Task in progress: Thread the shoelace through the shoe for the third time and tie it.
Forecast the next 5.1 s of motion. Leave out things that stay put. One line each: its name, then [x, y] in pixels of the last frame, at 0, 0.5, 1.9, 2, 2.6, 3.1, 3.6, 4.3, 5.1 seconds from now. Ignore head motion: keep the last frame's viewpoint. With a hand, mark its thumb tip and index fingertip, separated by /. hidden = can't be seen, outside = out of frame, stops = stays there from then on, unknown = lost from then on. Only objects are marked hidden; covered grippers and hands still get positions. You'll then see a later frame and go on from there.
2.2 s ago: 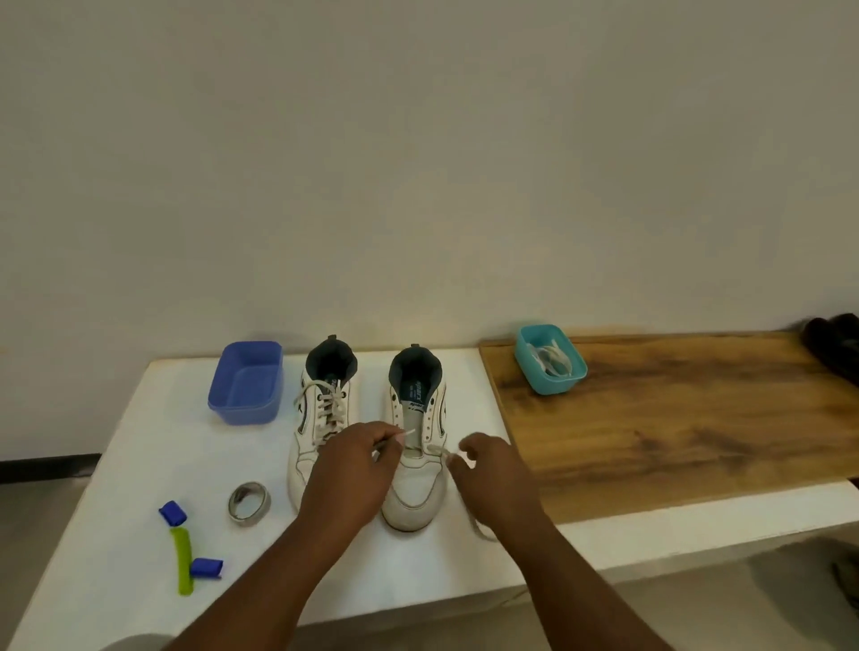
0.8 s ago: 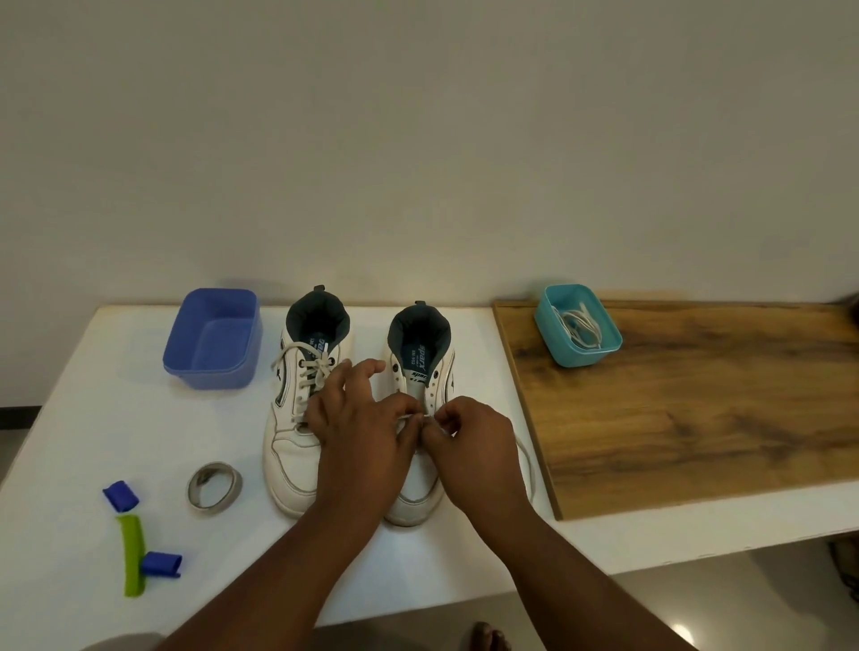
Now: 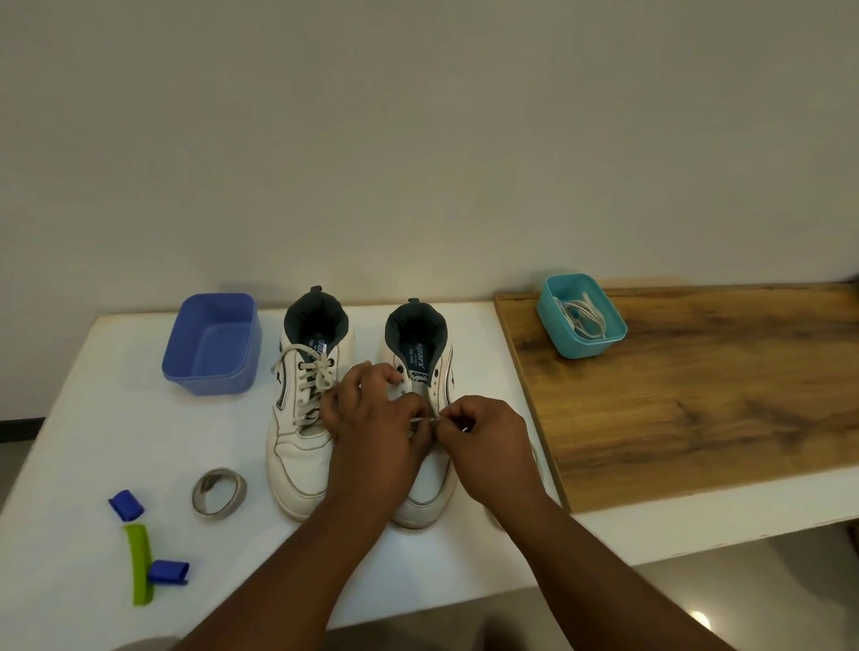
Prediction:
white shoelace: [432, 420] [462, 442] [459, 419] [464, 407] [465, 432] [417, 377] [461, 377] [466, 427] [419, 458]
left hand: [427, 422]/[421, 417] [427, 421]/[423, 405] [442, 445]/[411, 380] [442, 447]/[411, 383] [443, 429]/[428, 370] [375, 348]/[432, 361] [448, 423]/[458, 451] [475, 476]/[463, 492] [378, 401]/[379, 384]
right hand: [443, 420]/[434, 427] [466, 399]/[458, 409] [470, 386]/[468, 389] [495, 374]/[495, 378] [468, 447]/[469, 448] [413, 428]/[392, 433] [425, 379]/[397, 407] [459, 364]/[437, 368] [431, 398]/[418, 394]

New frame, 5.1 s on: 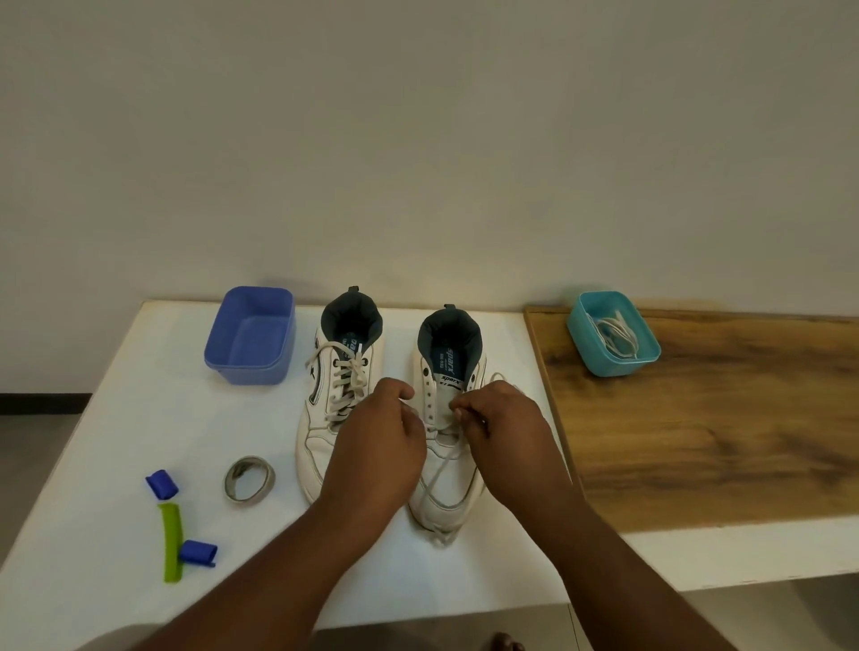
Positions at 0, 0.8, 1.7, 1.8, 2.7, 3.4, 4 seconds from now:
white shoelace: [446, 463] [440, 461] [436, 471] [435, 470] [436, 474] [439, 449] [413, 411]
left hand: [410, 402]/[412, 386] [425, 385]/[434, 416] [416, 415]/[420, 406] [417, 415]/[421, 407] [422, 414]/[424, 407] [413, 388]/[404, 389] [374, 332]/[386, 345]
right hand: [461, 404]/[448, 399] [436, 413]/[428, 412] [442, 419]/[434, 419] [441, 419]/[431, 418] [436, 421]/[424, 415] [455, 395]/[442, 391] [461, 403]/[439, 392]

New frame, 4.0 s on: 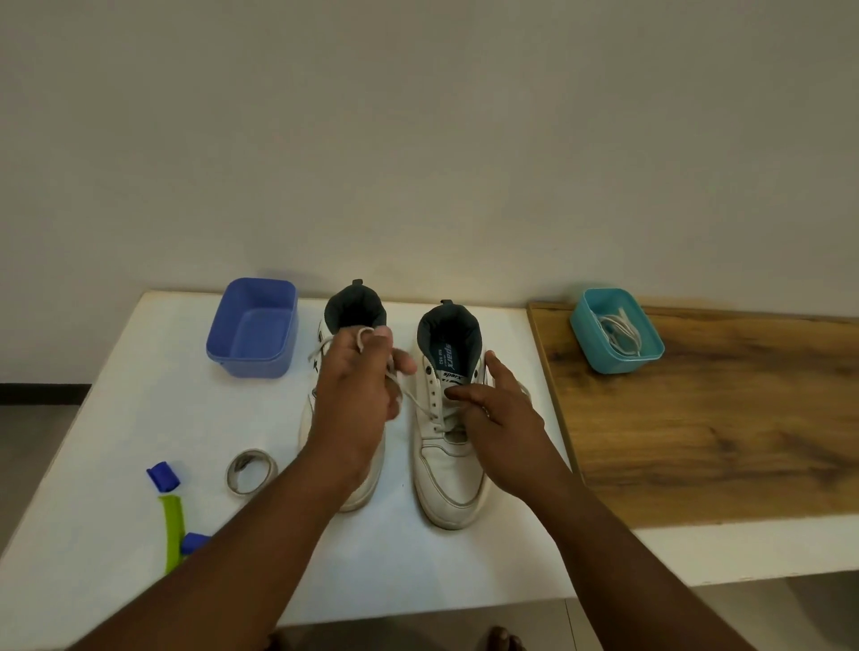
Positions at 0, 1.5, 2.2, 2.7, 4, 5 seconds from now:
white shoelace: [419, 405] [473, 402] [435, 366] [488, 431] [434, 422] [429, 421]
left hand: [380, 325]/[391, 339] [451, 394]/[431, 403] [447, 374]/[463, 399] [479, 456]/[483, 476] [398, 373]/[402, 357] [399, 361]/[404, 370]
right hand: [465, 398]/[443, 386] [517, 359]/[506, 343] [467, 364]/[435, 396] [515, 345]/[498, 346] [451, 402]/[452, 398] [467, 392]/[443, 378]

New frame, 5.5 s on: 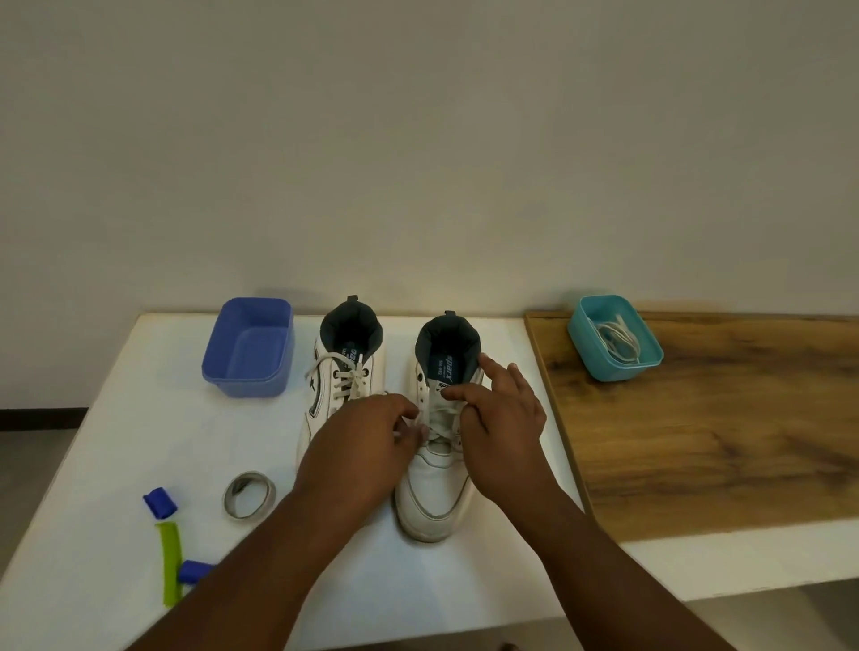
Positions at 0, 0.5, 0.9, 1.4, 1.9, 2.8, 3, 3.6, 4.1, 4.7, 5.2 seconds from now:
white shoelace: [435, 432] [404, 416] [410, 407] [454, 397] [431, 406] [439, 445] [437, 445] [437, 440] [449, 435] [453, 434] [456, 436]
left hand: [422, 420]/[420, 409] [363, 370]/[361, 349] [361, 382]/[363, 352] [465, 404]/[454, 327] [426, 377]/[441, 363] [430, 396]/[439, 422] [431, 388]/[436, 419] [432, 400]/[429, 393] [441, 417]/[438, 415] [441, 417]/[448, 412] [447, 415]/[449, 411]
right hand: [472, 403]/[442, 390] [434, 419]/[427, 387] [438, 392]/[431, 385] [468, 365]/[451, 407] [449, 373]/[427, 408] [447, 395]/[426, 383] [440, 403]/[429, 396] [464, 412]/[450, 388] [478, 414]/[455, 398] [478, 416]/[459, 394] [471, 422]/[474, 384]

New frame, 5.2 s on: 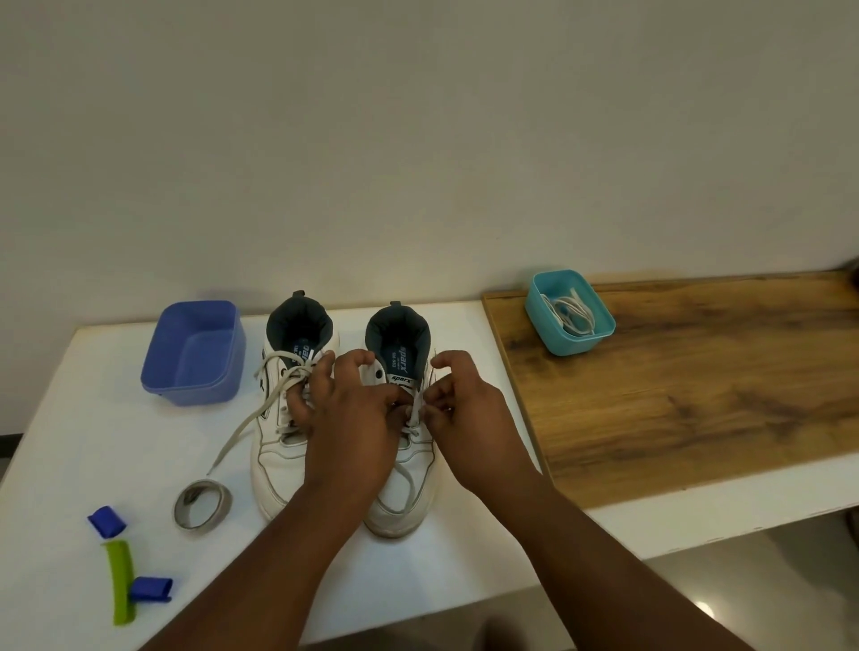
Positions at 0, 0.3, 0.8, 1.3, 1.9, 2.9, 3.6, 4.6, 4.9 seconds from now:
white shoelace: [412, 424] [412, 423] [443, 391] [410, 420] [435, 406] [394, 393] [404, 417] [413, 419] [415, 415]
left hand: [402, 403]/[405, 400] [404, 400]/[408, 395] [406, 402]/[395, 369] [366, 401]/[390, 367] [394, 383]/[384, 360] [353, 380]/[326, 339] [380, 380]/[387, 375] [401, 406]/[398, 399] [400, 405]/[405, 397]
right hand: [427, 409]/[426, 371] [427, 407]/[425, 418] [582, 307]/[588, 295] [458, 381]/[451, 387] [487, 351]/[485, 329] [430, 378]/[413, 368] [422, 386]/[435, 380] [417, 413]/[413, 421] [423, 402]/[420, 413]

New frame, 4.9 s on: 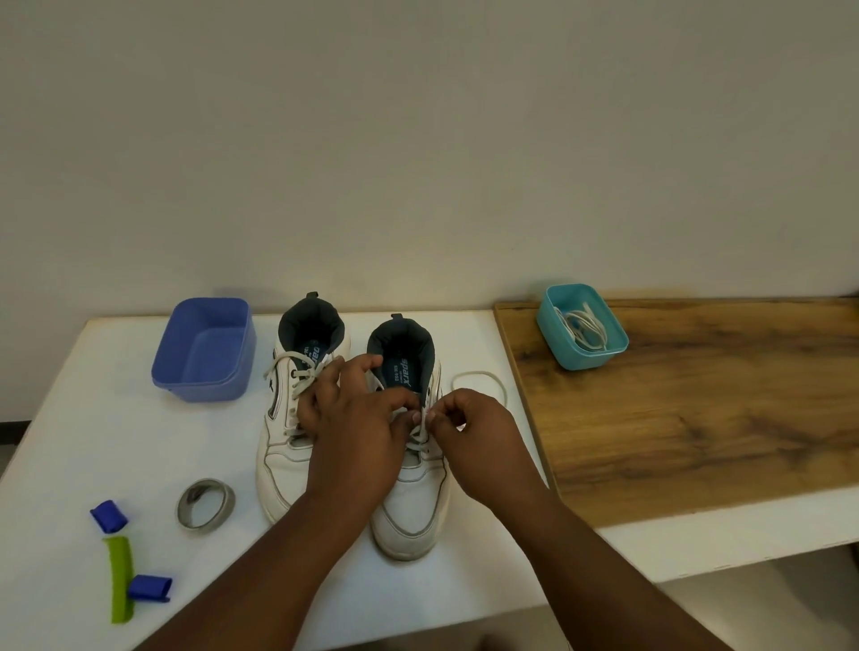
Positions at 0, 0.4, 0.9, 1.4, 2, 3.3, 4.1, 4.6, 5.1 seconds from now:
white shoelace: [424, 423] [450, 405] [476, 389] [449, 399] [455, 414] [440, 372] [479, 431] [431, 393] [438, 411]
left hand: [410, 412]/[414, 404] [430, 426]/[408, 384] [429, 443]/[404, 391] [431, 438]/[406, 385] [409, 404]/[397, 370] [435, 389]/[454, 371] [452, 416]/[459, 404] [418, 388]/[422, 390] [426, 395]/[433, 407]
right hand: [433, 410]/[429, 422] [497, 374]/[478, 376] [657, 333]/[656, 326] [478, 390]/[468, 357] [492, 414]/[490, 420] [440, 377]/[426, 391] [480, 356]/[462, 344] [419, 427]/[401, 439] [459, 352]/[432, 346]

